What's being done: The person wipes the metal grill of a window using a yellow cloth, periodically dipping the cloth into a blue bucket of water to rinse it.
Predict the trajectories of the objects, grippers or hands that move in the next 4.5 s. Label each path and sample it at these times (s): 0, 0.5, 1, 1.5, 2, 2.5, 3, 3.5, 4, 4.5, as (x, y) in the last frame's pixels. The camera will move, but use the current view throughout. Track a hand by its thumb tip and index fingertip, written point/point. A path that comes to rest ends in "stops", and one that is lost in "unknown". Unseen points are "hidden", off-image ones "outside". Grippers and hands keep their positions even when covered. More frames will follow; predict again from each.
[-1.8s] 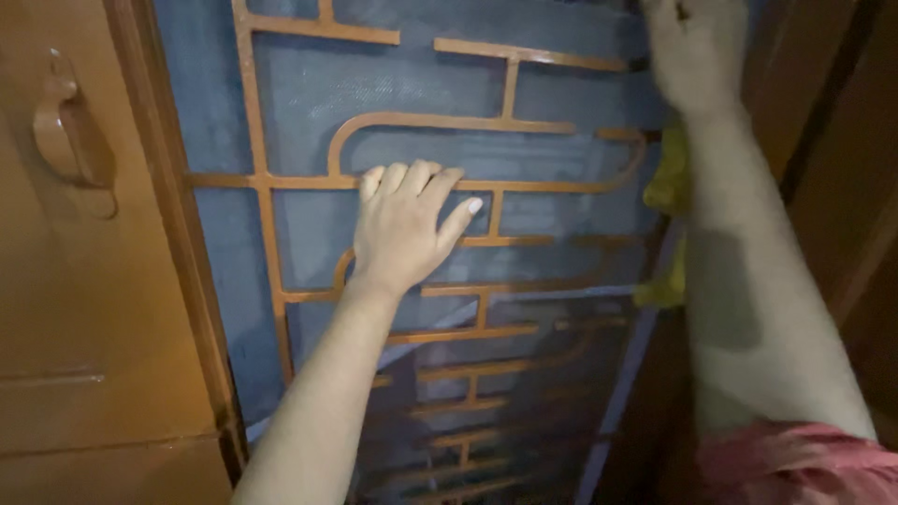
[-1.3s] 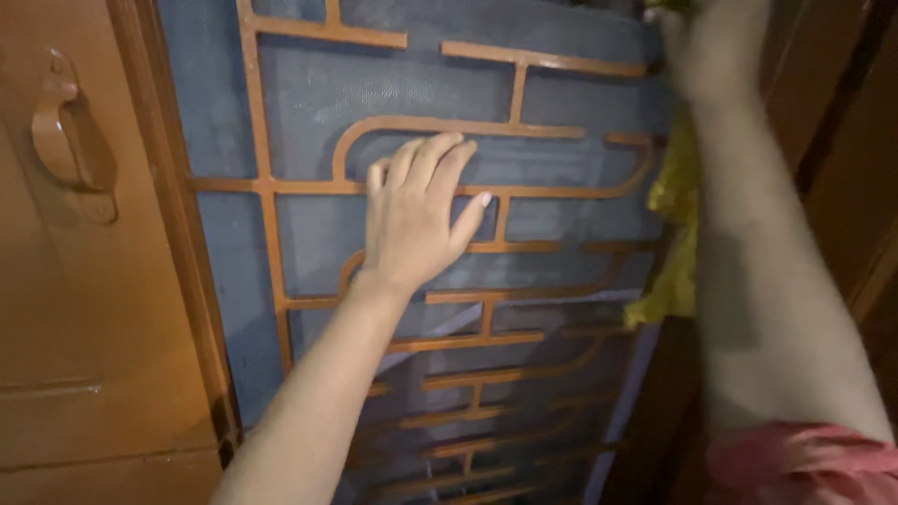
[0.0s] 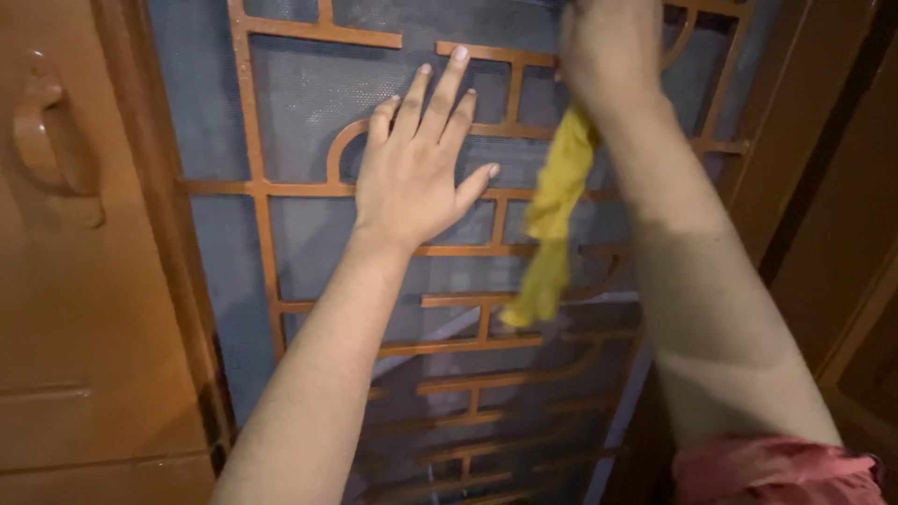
yellow cloth: (561, 182) (598, 185) (575, 217) (539, 202) (539, 200) (552, 198) (614, 215) (727, 224) (605, 236) (555, 301)
left hand: (491, 170)/(463, 93) (494, 167)/(461, 91) (459, 143)/(404, 42) (431, 145)/(394, 40) (429, 145)/(395, 37) (430, 147)/(398, 42) (437, 148)/(401, 46) (443, 148)/(407, 48) (441, 151)/(404, 54) (438, 148)/(402, 53)
right hand: (592, 10)/outside (591, 4)/outside (546, 43)/(535, 13) (505, 61)/(499, 34) (491, 52)/(489, 22) (524, 57)/(526, 33) (569, 70)/(569, 42) (717, 49)/(695, 46) (637, 87)/(616, 57) (542, 145)/(511, 99)

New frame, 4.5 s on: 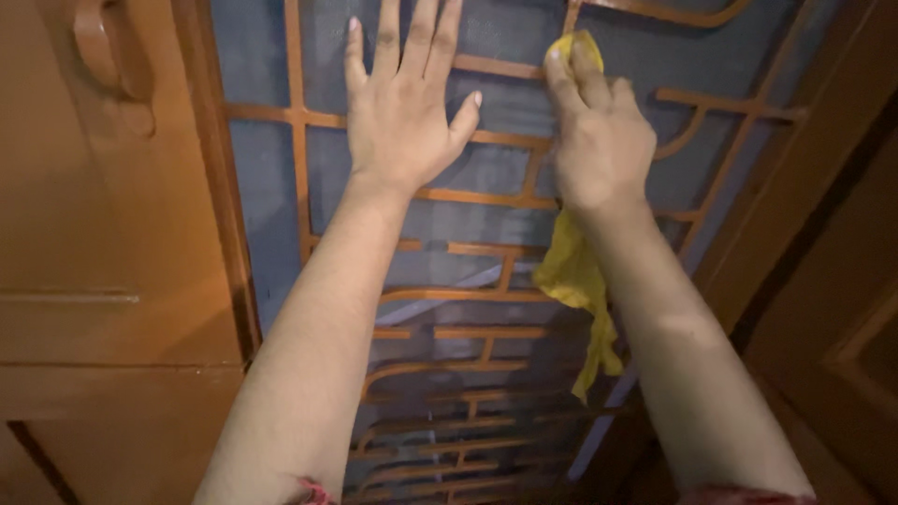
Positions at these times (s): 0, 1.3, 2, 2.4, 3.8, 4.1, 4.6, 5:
yellow cloth: (572, 260) (577, 270) (544, 307) (483, 341) (337, 313) (321, 127) (286, 41) (297, 23)
left hand: (473, 96)/outside (465, 98)/(441, 23) (482, 233)/(461, 182) (415, 374)/(429, 354) (329, 320)/(297, 271) (318, 162)/(297, 106) (298, 63)/(279, 32) (310, 47)/outside
right hand: (580, 101)/(555, 50) (619, 106)/(598, 56) (560, 233)/(549, 187) (596, 322)/(586, 317) (394, 344)/(384, 282) (366, 186)/(375, 102) (354, 158)/(357, 84) (360, 154)/(362, 90)

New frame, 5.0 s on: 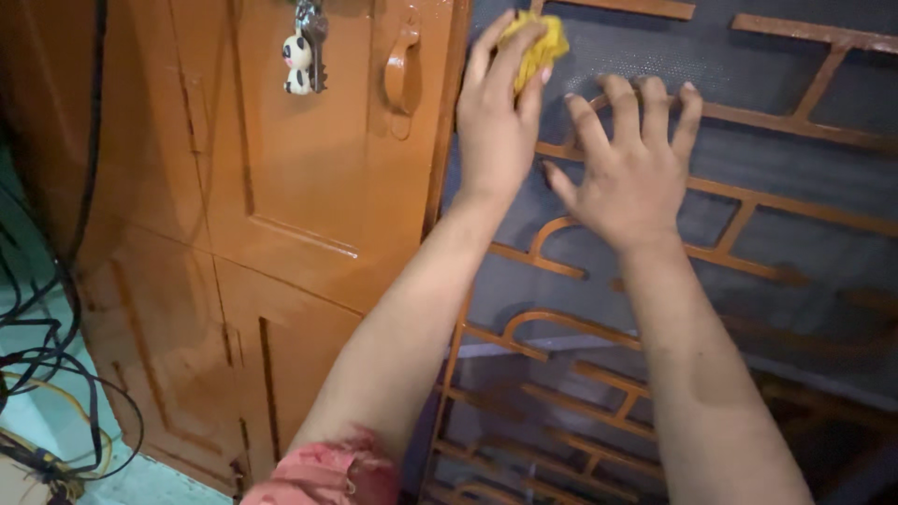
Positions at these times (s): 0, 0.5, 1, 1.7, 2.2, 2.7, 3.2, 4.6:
yellow cloth: (536, 45) (525, 98) (542, 44) (538, 56) (530, 78) (543, 70) (537, 86) hidden
left hand: (541, 68)/(538, 23) (528, 125)/(536, 86) (542, 58)/(541, 23) (540, 77)/(542, 40) (537, 107)/(545, 70) (544, 99)/(551, 57) (534, 116)/(544, 72) (543, 132)/(555, 123)
right hand: (557, 173)/(579, 112) (557, 173)/(581, 122) (554, 174)/(577, 124) (560, 174)/(579, 124) (566, 178)/(579, 125) (566, 176)/(583, 124) (564, 177)/(580, 127) (604, 178)/(654, 109)

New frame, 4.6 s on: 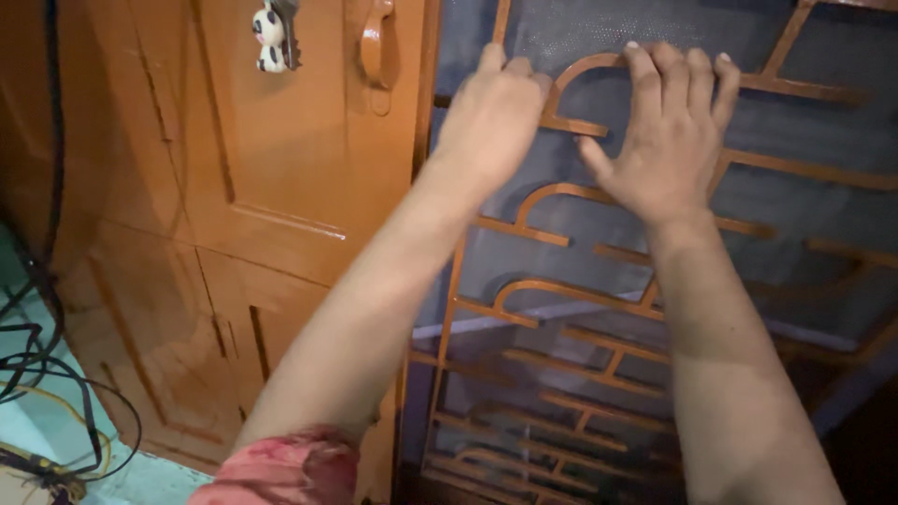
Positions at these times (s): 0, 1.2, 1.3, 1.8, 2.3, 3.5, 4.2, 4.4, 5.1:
yellow cloth: hidden hidden hidden (554, 54) (551, 83) (574, 124) (557, 124) (583, 158) (632, 221)
left hand: (527, 98)/(538, 88) (537, 87)/(540, 76) (537, 93)/(538, 85) (533, 69)/(533, 62) (528, 98)/(536, 87) (571, 139)/(581, 106) (555, 152)/(569, 126) (570, 184)/(589, 159) (611, 231)/(602, 240)
right hand: (589, 142)/(637, 68) (600, 142)/(643, 65) (599, 143)/(642, 65) (591, 144)/(636, 60) (586, 154)/(634, 67) (597, 154)/(647, 69) (586, 157)/(638, 79) (591, 153)/(638, 76) (606, 249)/(661, 206)

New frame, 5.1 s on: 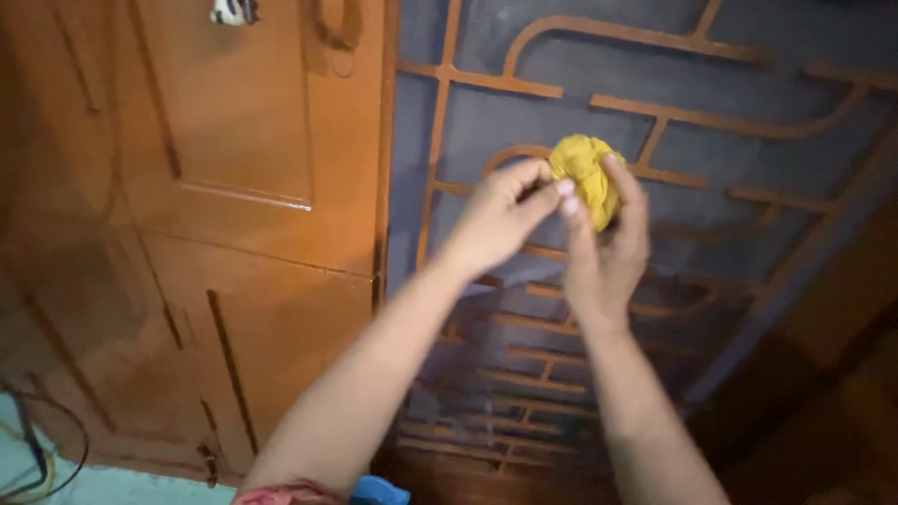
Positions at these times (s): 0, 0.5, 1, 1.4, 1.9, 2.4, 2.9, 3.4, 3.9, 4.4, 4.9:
yellow cloth: (586, 177) (507, 77) (499, 70) (499, 31) outside outside (629, 1) outside outside outside outside
left hand: (570, 188)/(561, 197) (470, 87)/(474, 47) (467, 94)/(471, 50) (457, 93)/(466, 44) (455, 94)/(465, 45) (453, 97)/(462, 47) (452, 97)/(462, 44) (456, 96)/(464, 43) (453, 97)/(461, 43) (445, 97)/(461, 42) (435, 108)/(462, 48)
right hand: (567, 204)/(610, 162) (522, 110)/(515, 65) (504, 95)/(509, 48) (525, 58)/(498, 8) (518, 17)/outside (548, 17)/outside (637, 29)/outside (484, 27)/outside outside outside outside

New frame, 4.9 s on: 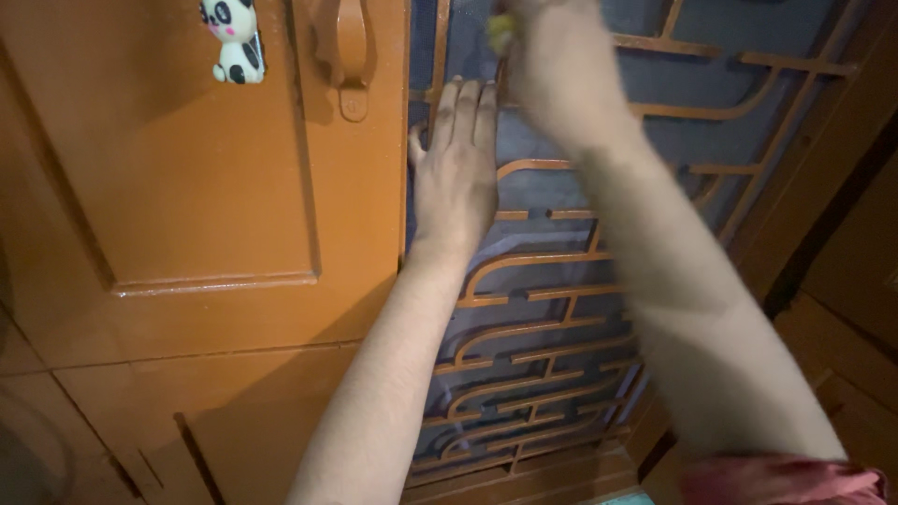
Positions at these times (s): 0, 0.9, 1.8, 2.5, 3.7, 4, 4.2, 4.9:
yellow cloth: (501, 31) (534, 5) (694, 3) (680, 30) (782, 67) (760, 66) (831, 72) (854, 42)
left hand: (459, 152)/(484, 89) (476, 140)/(489, 85) (529, 152)/(506, 71) (549, 112)/(522, 37) (555, 94)/(531, 28) (683, 160)/(711, 104) (684, 165)/(701, 98) (684, 165)/(699, 97)
right hand: (528, 37)/(521, 13) (534, 53)/(519, 17) (695, 37)/(690, 0) (678, 57)/(675, 32) (771, 91)/(783, 57) (753, 99)/(759, 64) (811, 94)/(827, 59) (843, 59)/(861, 31)

